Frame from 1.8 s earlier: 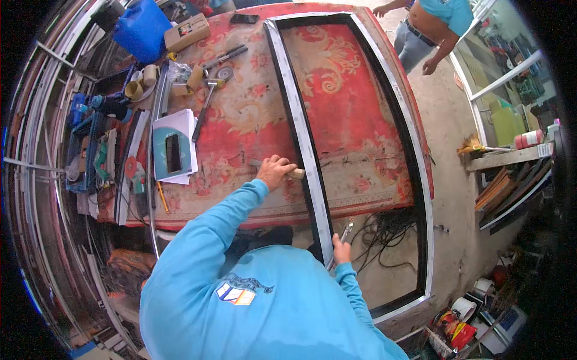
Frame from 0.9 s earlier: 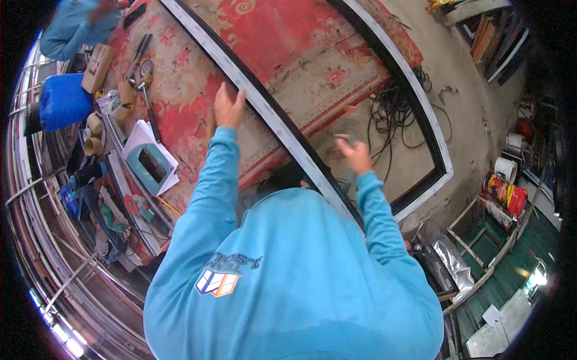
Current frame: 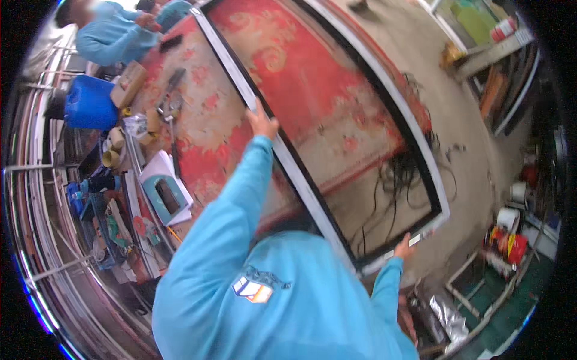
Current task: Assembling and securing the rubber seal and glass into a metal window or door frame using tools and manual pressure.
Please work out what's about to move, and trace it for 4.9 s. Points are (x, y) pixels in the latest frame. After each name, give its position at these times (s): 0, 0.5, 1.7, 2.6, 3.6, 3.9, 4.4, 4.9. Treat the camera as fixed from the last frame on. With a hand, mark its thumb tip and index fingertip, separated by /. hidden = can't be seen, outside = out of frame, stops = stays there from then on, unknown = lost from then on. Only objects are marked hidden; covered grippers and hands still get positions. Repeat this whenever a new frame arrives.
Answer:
black and white metal window frame: (269, 133) (284, 150) (284, 150) (285, 147) (292, 140) stops
metal seal roller tool: (412, 241) (366, 196) (352, 215) (384, 232) (282, 107) stops
black rubber seal strip: hidden hidden hidden (334, 207) (333, 194) stops
left hand: (275, 120)/(255, 98) (281, 131)/(279, 120) (310, 188)/(308, 173) (317, 183)/(323, 171) (321, 182)/(324, 179) (326, 181)/(329, 176) (332, 183)/(331, 179) (327, 181)/(338, 170)
right hand: (409, 232)/(410, 237) (361, 204)/(368, 199) (343, 228)/(344, 230) (374, 246)/(377, 247) (288, 118)/(286, 108) (286, 119)/(284, 108) (285, 121)/(285, 109) (284, 116)/(282, 105)

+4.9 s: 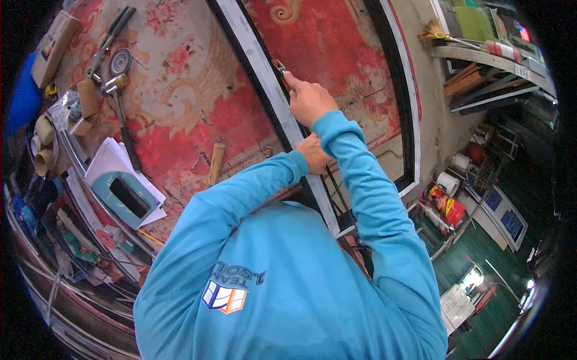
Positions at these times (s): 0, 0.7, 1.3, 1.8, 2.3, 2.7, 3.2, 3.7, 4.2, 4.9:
metal seal roller tool: (286, 75) (289, 85) (296, 103) (309, 135) (317, 154) (319, 162) (326, 179) (335, 201) (339, 211) (341, 217)
black rubber seal strip: (332, 180) (329, 179) (328, 185) (333, 207) (335, 217) hidden hidden hidden hidden hidden
left hand: (324, 163)/(338, 153) (325, 166)/(330, 154) (323, 169)/(331, 159) (340, 198)/(350, 188) (347, 202)/(355, 194) (354, 215)/(361, 207) (356, 227)/(361, 219) (361, 229)/(365, 221) (362, 231)/(365, 223) (359, 240)/(362, 233)
right hand: (294, 94)/(289, 74) (302, 111)/(294, 88) (306, 130)/(299, 104) (318, 156)/(310, 133) (324, 173)/(317, 154) (328, 186)/(322, 165) (333, 200)/(328, 182) (341, 216)/(336, 198) (344, 225)/(340, 210) (349, 228)/(343, 215)

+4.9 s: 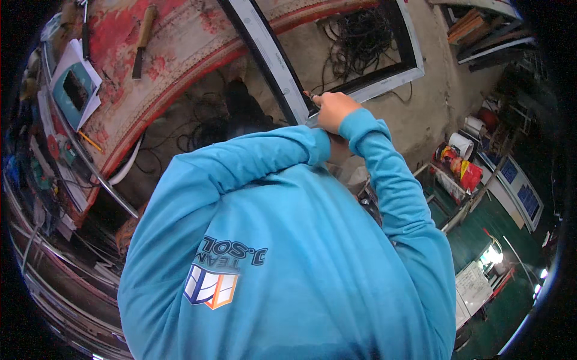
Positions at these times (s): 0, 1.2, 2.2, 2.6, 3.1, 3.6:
metal seal roller tool: (313, 99) (314, 101) outside (273, 30) (333, 118) (318, 99)
black rubber seal strip: hidden hidden (275, 42) (275, 42) (304, 93) (298, 96)
left hand: (351, 154)/(355, 146) (347, 149)/(356, 141) (240, 74)/(247, 67) (222, 17)/(230, 10) (301, 85)/(303, 84) (298, 83)/(295, 81)
right hand: (326, 113)/(317, 100) (326, 111)/(318, 102) outside (282, 47)/(274, 30) (317, 126)/(322, 131) (309, 116)/(314, 121)

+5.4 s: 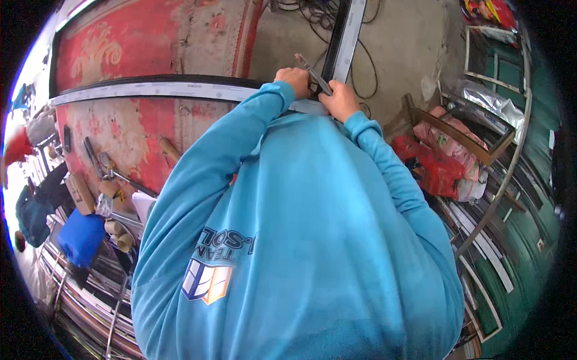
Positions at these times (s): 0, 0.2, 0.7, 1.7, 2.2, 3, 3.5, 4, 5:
metal seal roller tool: (316, 76) (314, 76) (313, 77) (311, 77) (320, 75) (312, 78) (325, 72) (358, 79) outside
black rubber seal strip: (312, 94) (309, 90) (306, 90) (308, 92) (322, 84) (311, 88) (309, 93) (305, 86) (382, 33)
left hand: (307, 91)/(303, 84) (301, 88)/(298, 81) (297, 87)/(293, 80) (300, 90)/(301, 84) (318, 88)/(321, 83) (310, 84)/(305, 80) (298, 89)/(291, 79) (289, 93)/(280, 83) (314, 86)/(312, 82)
right hand: (321, 96)/(328, 95) (320, 96)/(328, 94) (322, 94)/(330, 93) (321, 96)/(330, 92) (328, 100)/(338, 92) (324, 97)/(333, 88) (330, 93)/(342, 91) (354, 90)/(354, 90) outside

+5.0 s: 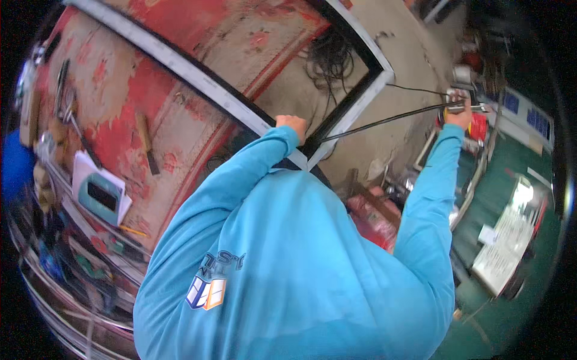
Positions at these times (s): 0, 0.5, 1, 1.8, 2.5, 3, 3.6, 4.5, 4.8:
black and white metal window frame: (194, 76) (194, 76) (194, 76) (194, 76) (171, 52) (175, 46) (165, 39) (165, 42) (169, 64)
metal seal roller tool: (467, 108) (348, 21) (215, 48) stops
black rubber seal strip: (379, 122) (337, 106) (367, 87) stops
left hand: (298, 137)/(297, 132) (303, 130)/(303, 123) (170, 137)/(149, 140) (190, 137)/(177, 141) (262, 125)/(237, 136) (259, 128)/(239, 136) (252, 127)/(232, 137) (239, 113)/(224, 123) (220, 114)/(205, 121)
right hand: (466, 100)/(461, 92) (339, 21)/(341, 21) (259, 57)/(254, 33) (275, 80)/(262, 60) (337, 40)/(342, 21) (337, 42)/(342, 23) (333, 38)/(338, 20) (322, 25)/(327, 8) (327, 22)/(335, 0)

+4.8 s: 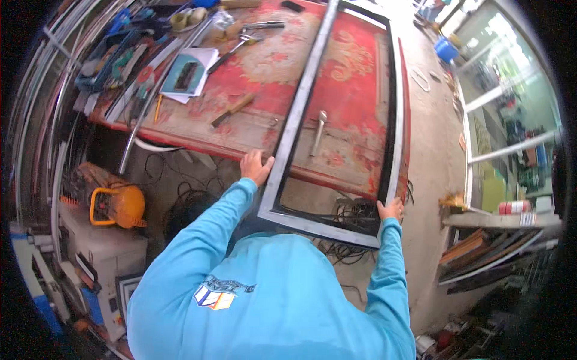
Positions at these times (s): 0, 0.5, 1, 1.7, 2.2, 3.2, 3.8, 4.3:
black and white metal window frame: (299, 103) (290, 129) stops
wooden-handled chisel: (234, 110) (234, 110) (303, 193) (323, 220) (317, 207) (305, 199) (289, 200) (281, 202)
black rubber seal strip: (338, 216) (338, 216) (338, 216) (307, 212) (299, 209) (326, 220) (330, 222) (329, 225)
left hand: (272, 159)/(262, 151) (239, 119)/(235, 108) (286, 183)/(301, 177) (288, 225)/(276, 207) (300, 224)/(282, 211) (310, 214)/(287, 211) stops
right hand: (378, 202)/(398, 197) (317, 197)/(328, 184) (332, 186)/(316, 188) (326, 235)/(324, 222) (325, 217)/(319, 217) (318, 202)/(305, 191) (296, 196)/(298, 193) (294, 198)/(293, 193)

